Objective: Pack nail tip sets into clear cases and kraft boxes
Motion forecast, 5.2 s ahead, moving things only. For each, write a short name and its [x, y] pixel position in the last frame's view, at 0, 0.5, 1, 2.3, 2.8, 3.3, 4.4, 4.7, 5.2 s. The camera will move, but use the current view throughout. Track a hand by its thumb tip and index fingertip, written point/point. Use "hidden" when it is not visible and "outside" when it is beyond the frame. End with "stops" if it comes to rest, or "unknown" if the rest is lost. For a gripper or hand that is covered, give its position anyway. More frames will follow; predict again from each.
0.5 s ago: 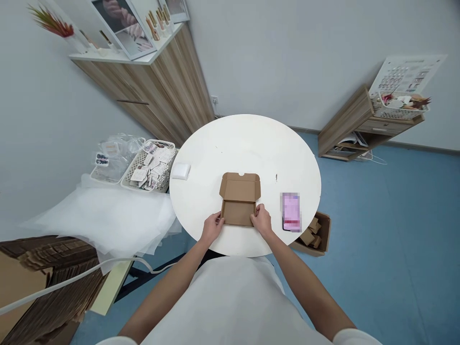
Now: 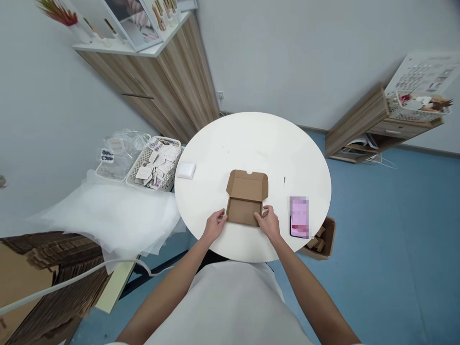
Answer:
kraft cardboard box: [246, 199] [246, 198] [246, 198] [246, 198] [246, 198] [246, 198] [245, 200] [244, 207] [245, 211]
white foam-wrapped packet: [186, 170] [186, 170] [187, 170] [239, 202] [243, 212] stops
left hand: [226, 216]/[225, 209] [186, 188]/[184, 183] [181, 172]/[181, 170] [230, 210]/[232, 200] [237, 224]/[239, 213] [240, 227]/[240, 214] [218, 189]/[231, 191] [214, 194]/[229, 196] [220, 201]/[229, 201]
right hand: [259, 214]/[264, 209] [207, 193]/[211, 187] [189, 173]/[199, 172] [247, 211]/[249, 207] [252, 220]/[249, 215] [250, 223]/[247, 214] [266, 198]/[261, 193] [265, 215]/[259, 200] [270, 224]/[263, 202]

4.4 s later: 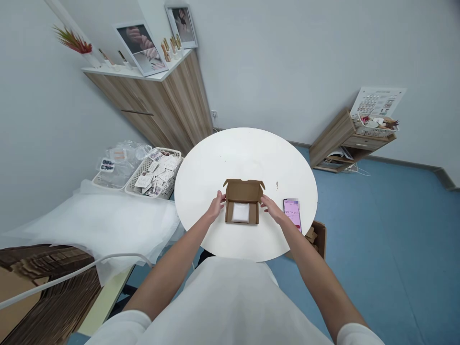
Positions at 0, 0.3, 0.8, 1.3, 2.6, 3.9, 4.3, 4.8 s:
kraft cardboard box: [243, 202] [242, 208] [243, 212] [242, 212] [241, 214] [241, 214] [242, 216] [240, 220]
left hand: [219, 191]/[231, 194] [216, 196]/[228, 199] [222, 202]/[228, 204] [227, 213]/[224, 207] [217, 230]/[221, 215] [215, 218]/[219, 210] stops
right hand: [262, 198]/[258, 195] [262, 214]/[256, 202] [267, 222]/[259, 203] [269, 226]/[262, 214] [244, 238]/[250, 224] [246, 220]/[248, 218] [244, 230]/[247, 221] [246, 229]/[248, 222]

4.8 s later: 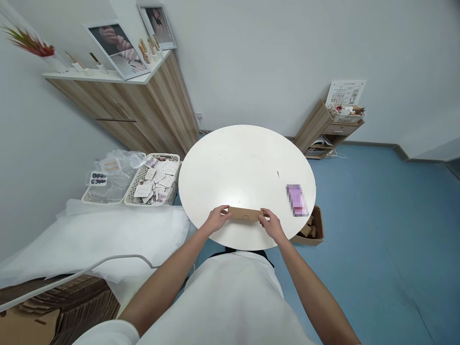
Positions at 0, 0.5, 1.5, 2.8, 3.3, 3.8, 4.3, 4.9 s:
kraft cardboard box: [244, 215] [251, 213] [255, 223] [305, 226] [305, 226] hidden hidden hidden
left hand: [231, 214]/[230, 207] [245, 222]/[240, 216] [248, 223]/[244, 208] [349, 234]/[339, 222] [280, 233]/[275, 224] [205, 251]/[203, 243] [178, 236]/[176, 232] [146, 200]/[144, 199]
right hand: [261, 216]/[261, 210] [271, 219]/[272, 216] [270, 223]/[275, 210] [357, 241]/[359, 235] [300, 230]/[295, 227] [214, 253]/[213, 251] [193, 222]/[192, 222] [151, 200]/[151, 196]

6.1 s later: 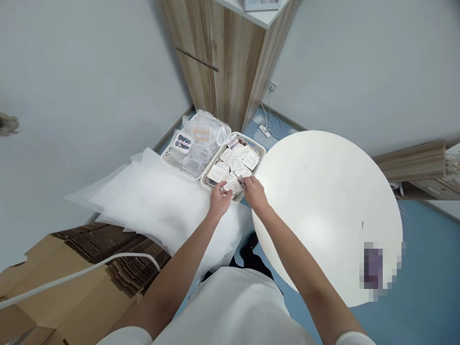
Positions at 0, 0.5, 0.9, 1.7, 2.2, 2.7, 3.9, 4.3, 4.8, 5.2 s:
card of dark nail tips: [233, 184] [285, 216] [345, 263] [338, 277] [323, 269] [295, 238] [268, 201] stops
left hand: [232, 191]/[226, 182] [281, 220]/[279, 218] [347, 277]/[337, 268] [341, 294]/[335, 268] [324, 282]/[319, 262] [297, 249]/[293, 232] [263, 212]/[260, 195] [264, 211]/[260, 194] [262, 223]/[258, 208] [259, 251]/[253, 238]
right hand: [249, 188]/[243, 181] [304, 220]/[300, 212] [378, 279]/[365, 264] [352, 303]/[353, 280] [334, 289]/[332, 274] [305, 254]/[305, 240] [273, 218]/[278, 204] [273, 217]/[279, 203] [287, 238]/[290, 224] [301, 260]/[297, 246]

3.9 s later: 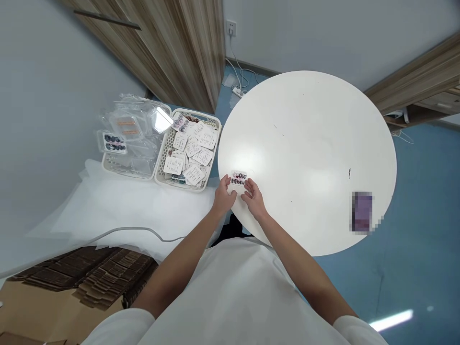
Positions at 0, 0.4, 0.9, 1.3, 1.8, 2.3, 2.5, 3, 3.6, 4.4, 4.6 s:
clear hinged plastic case: hidden hidden hidden hidden hidden hidden hidden [133, 153] [136, 152] [166, 193] [173, 216]
left hand: [234, 192]/[227, 175] [234, 191]/[227, 174] [233, 204]/[226, 190] [232, 233]/[225, 222] [203, 272]/[199, 259] [173, 263]/[166, 250] [161, 237]/[151, 224] [140, 167]/[133, 158] [143, 162]/[143, 152] [169, 197]/[163, 188] [175, 222]/[167, 211]
right hand: [243, 196]/[249, 178] [242, 195]/[249, 178] [260, 212]/[263, 197] [276, 230]/[273, 217] [246, 247]/[244, 239] [197, 253]/[197, 238] [180, 227]/[180, 212] [148, 170]/[149, 155] [144, 164]/[142, 151] [175, 198]/[177, 181] [187, 224]/[187, 204]

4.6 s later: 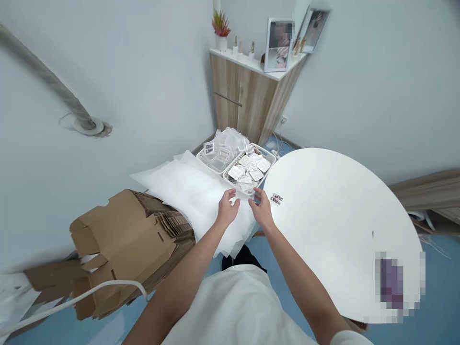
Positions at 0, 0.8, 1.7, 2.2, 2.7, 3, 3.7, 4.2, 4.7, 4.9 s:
clear hinged plastic case: [244, 193] [317, 280] [390, 284] [382, 276] [369, 267] [364, 262] [354, 262] [344, 257] [342, 257] [341, 255]
left hand: [239, 200]/[236, 192] [309, 271]/[301, 250] [380, 299]/[376, 262] [371, 288]/[369, 256] [360, 279]/[350, 248] [352, 265]/[345, 259] [340, 265]/[335, 260] [333, 257]/[328, 251] [332, 258]/[329, 252] [328, 260]/[326, 254]
right hand: [252, 201]/[254, 190] [319, 303]/[322, 284] [391, 307]/[392, 285] [384, 298]/[385, 278] [386, 264]/[376, 261] [378, 258]/[368, 254] [365, 289]/[362, 270] [346, 277]/[347, 259] [343, 277]/[342, 260] [341, 277]/[340, 261]

